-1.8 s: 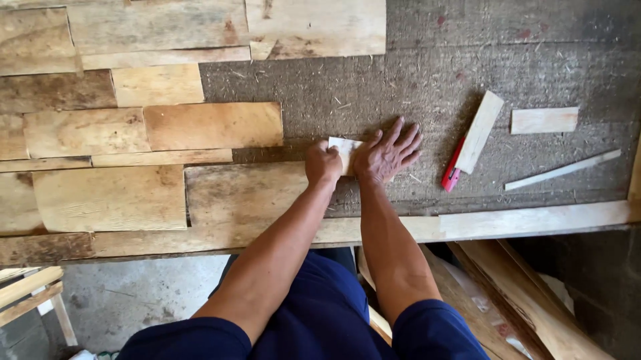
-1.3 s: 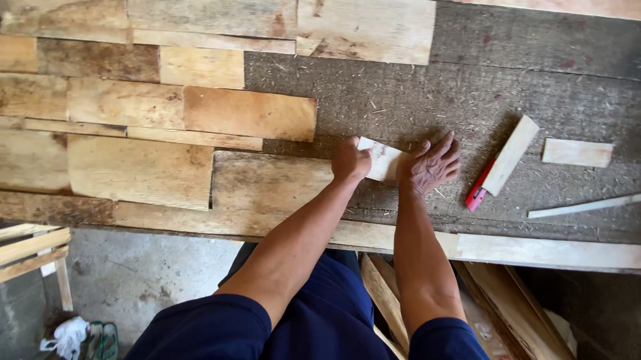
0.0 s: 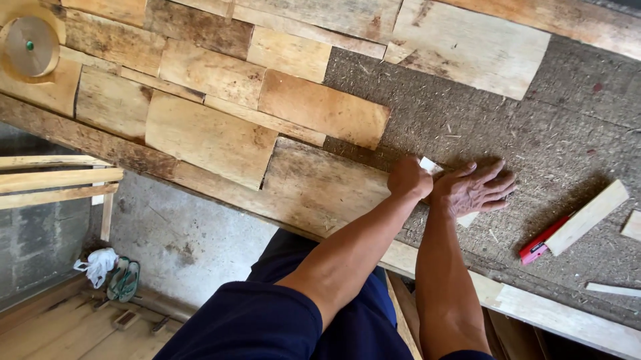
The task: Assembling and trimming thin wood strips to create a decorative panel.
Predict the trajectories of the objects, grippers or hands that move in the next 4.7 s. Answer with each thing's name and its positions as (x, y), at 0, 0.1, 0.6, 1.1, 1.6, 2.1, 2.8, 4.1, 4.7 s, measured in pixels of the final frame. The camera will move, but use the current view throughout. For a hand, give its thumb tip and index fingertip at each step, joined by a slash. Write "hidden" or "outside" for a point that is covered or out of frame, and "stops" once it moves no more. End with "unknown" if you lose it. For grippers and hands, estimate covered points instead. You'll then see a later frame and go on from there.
short stained veneer piece: (441, 185) (441, 185) (430, 195) (414, 181) (381, 151) (352, 127) (353, 86) stops
left hand: (420, 178)/(415, 169) (421, 180)/(416, 172) (419, 181)/(416, 180) (390, 139)/(385, 153) (351, 115)/(349, 130) (324, 107)/(324, 125) (297, 104)/(302, 85) (307, 102)/(316, 86) (304, 102)/(316, 81)
right hand: (478, 162)/(503, 162) (481, 165)/(503, 162) (467, 175)/(498, 172) (485, 174)/(465, 177) (442, 150)/(426, 153) (400, 135)/(394, 135) (400, 101)/(403, 97) stops

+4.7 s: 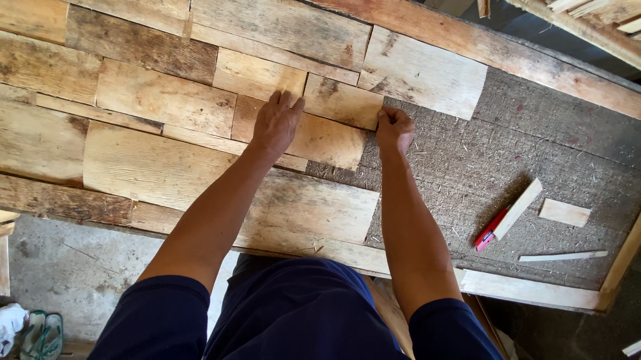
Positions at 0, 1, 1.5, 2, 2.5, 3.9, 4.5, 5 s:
red utility knife: (490, 230) (490, 230) (490, 230) (505, 222) (497, 213) (378, 122) (380, 113) (380, 111)
narrow pale veneer offcut: (518, 209) (518, 209) (518, 209) (530, 215) stops
left hand: (288, 119)/(300, 97) (288, 103)/(305, 85) (285, 111)/(294, 81) (316, 209)/(314, 201) (319, 245)/(319, 232) (355, 133)/(368, 109) (356, 124)/(369, 105) (354, 128)/(368, 101)
right hand: (381, 112)/(383, 111) (383, 110)/(384, 108) (443, 160)/(444, 153) (487, 229)/(515, 233) (490, 230)/(500, 231) (368, 139)/(387, 119) (369, 129)/(388, 111) (368, 129)/(387, 106)

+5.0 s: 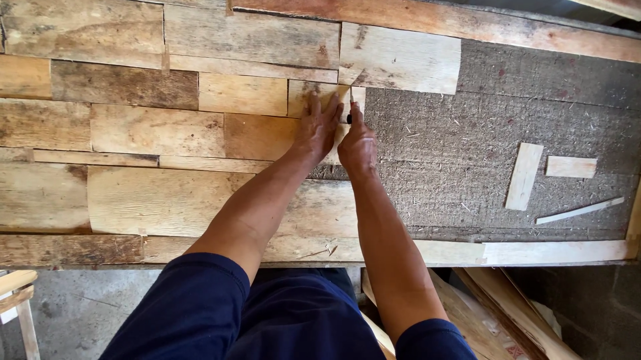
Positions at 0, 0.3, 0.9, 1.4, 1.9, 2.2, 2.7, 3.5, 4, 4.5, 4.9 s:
short stained veneer piece: (327, 100) (327, 100) (327, 100) (327, 100) (327, 100) (327, 100) (327, 100) (327, 100) (325, 101) (335, 101) (422, 121)
red utility knife: (353, 108) (352, 111) (351, 122) (351, 130) (350, 130) (352, 129) (422, 155) (439, 163) (428, 178) stops
left hand: (332, 129)/(339, 101) (330, 125)/(339, 100) (320, 126)/(344, 94) (315, 123)/(342, 96) (318, 129)/(341, 98) (317, 129)/(340, 97) (321, 119)/(339, 96) (311, 122)/(308, 105) (301, 136)/(289, 112) (304, 140)/(292, 113) (302, 141)/(291, 114)
right hand: (345, 127)/(358, 102) (356, 140)/(356, 105) (356, 150)/(356, 116) (357, 162)/(356, 126) (354, 161)/(354, 126) (359, 157)/(358, 129) (414, 184)/(427, 149) (414, 163)/(428, 152) (368, 115)/(368, 111) (374, 114)/(373, 111) (432, 161)/(431, 157)

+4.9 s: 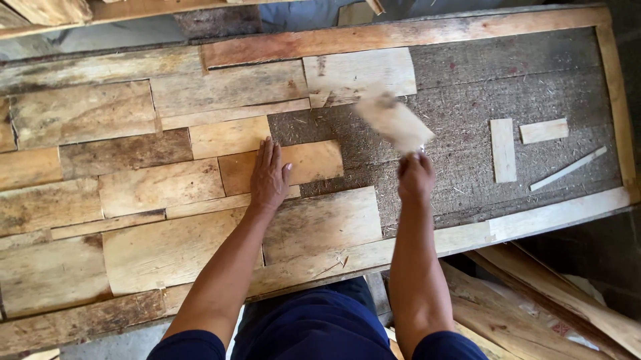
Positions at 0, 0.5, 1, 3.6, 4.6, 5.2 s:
short stained veneer piece: (394, 121) (480, 165) (473, 178) stops
long mottled veneer strip: hidden hidden hidden outside (474, 141) (378, 150)
left hand: (290, 163)/(275, 142) (293, 206)/(280, 181) (321, 247)/(310, 226) (395, 175)/(407, 145) (391, 172)/(388, 160) (306, 185)/(307, 186)
right hand: (413, 152)/(411, 149) (470, 192)/(474, 194) (439, 195)/(448, 189) outside (483, 160)/(496, 115) (420, 190)/(426, 175)

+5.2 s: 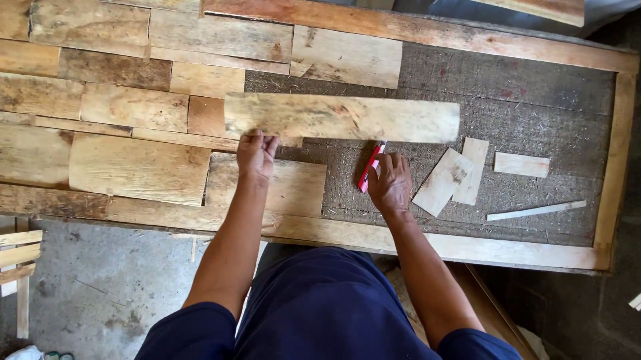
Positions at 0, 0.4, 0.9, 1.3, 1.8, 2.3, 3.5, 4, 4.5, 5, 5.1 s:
red utility knife: (372, 166) (378, 159) (383, 181) (399, 167) (392, 152) (394, 147) (389, 138) stops
long mottled veneer strip: (343, 118) (336, 110) (339, 110) (347, 117) (342, 112) (350, 110) (340, 97) stops
left hand: (261, 129)/(261, 130) (255, 120)/(254, 121) (267, 117)/(266, 118) (276, 118)/(277, 120) (265, 111)/(267, 115) (233, 99)/(238, 77) (253, 97)/(247, 79) (256, 98)/(250, 80) (256, 97)/(250, 80) (236, 95)/(249, 79) (236, 94)/(250, 80)
right hand: (367, 167)/(375, 153) (362, 174)/(384, 160) (373, 188)/(379, 185) (388, 148)/(391, 144) (379, 134)/(373, 136) (380, 127)/(374, 130) (372, 117)/(369, 122) stops

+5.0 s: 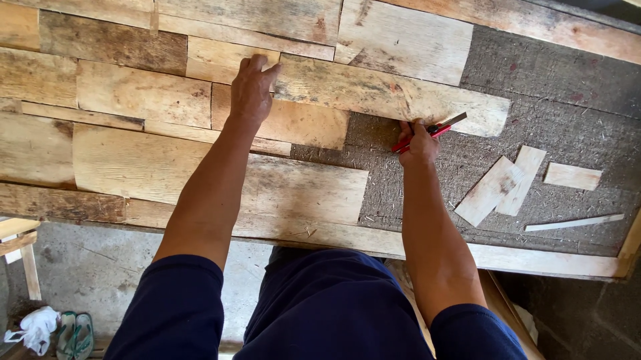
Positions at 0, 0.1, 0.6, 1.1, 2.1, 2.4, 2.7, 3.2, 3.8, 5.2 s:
red utility knife: (428, 133) (428, 133) (428, 134) (427, 100) (442, 146) (476, 163) (542, 147) (475, 112) (482, 188) (493, 162)
long mottled veneer strip: (392, 95) (392, 95) (392, 94) (394, 93) (395, 103) (426, 121) (468, 139) (437, 162) (416, 108) (425, 128)
left hand: (262, 84)/(279, 64) (261, 81)/(280, 65) (281, 88)/(280, 65) (285, 86)/(281, 62) (286, 67)/(268, 40) (276, 53)/(260, 37) (277, 50)/(261, 40) (366, 126)/(362, 118) (320, 116)/(316, 112) (349, 112)/(346, 111)
right hand: (421, 119)/(417, 122) (421, 119)/(417, 122) (421, 121)/(420, 124) (417, 101)/(424, 96) (441, 128)/(442, 130) (477, 145)/(477, 144) (530, 130)/(531, 127) (449, 134)/(461, 132) (482, 171)/(483, 166) (476, 163)/(489, 149)

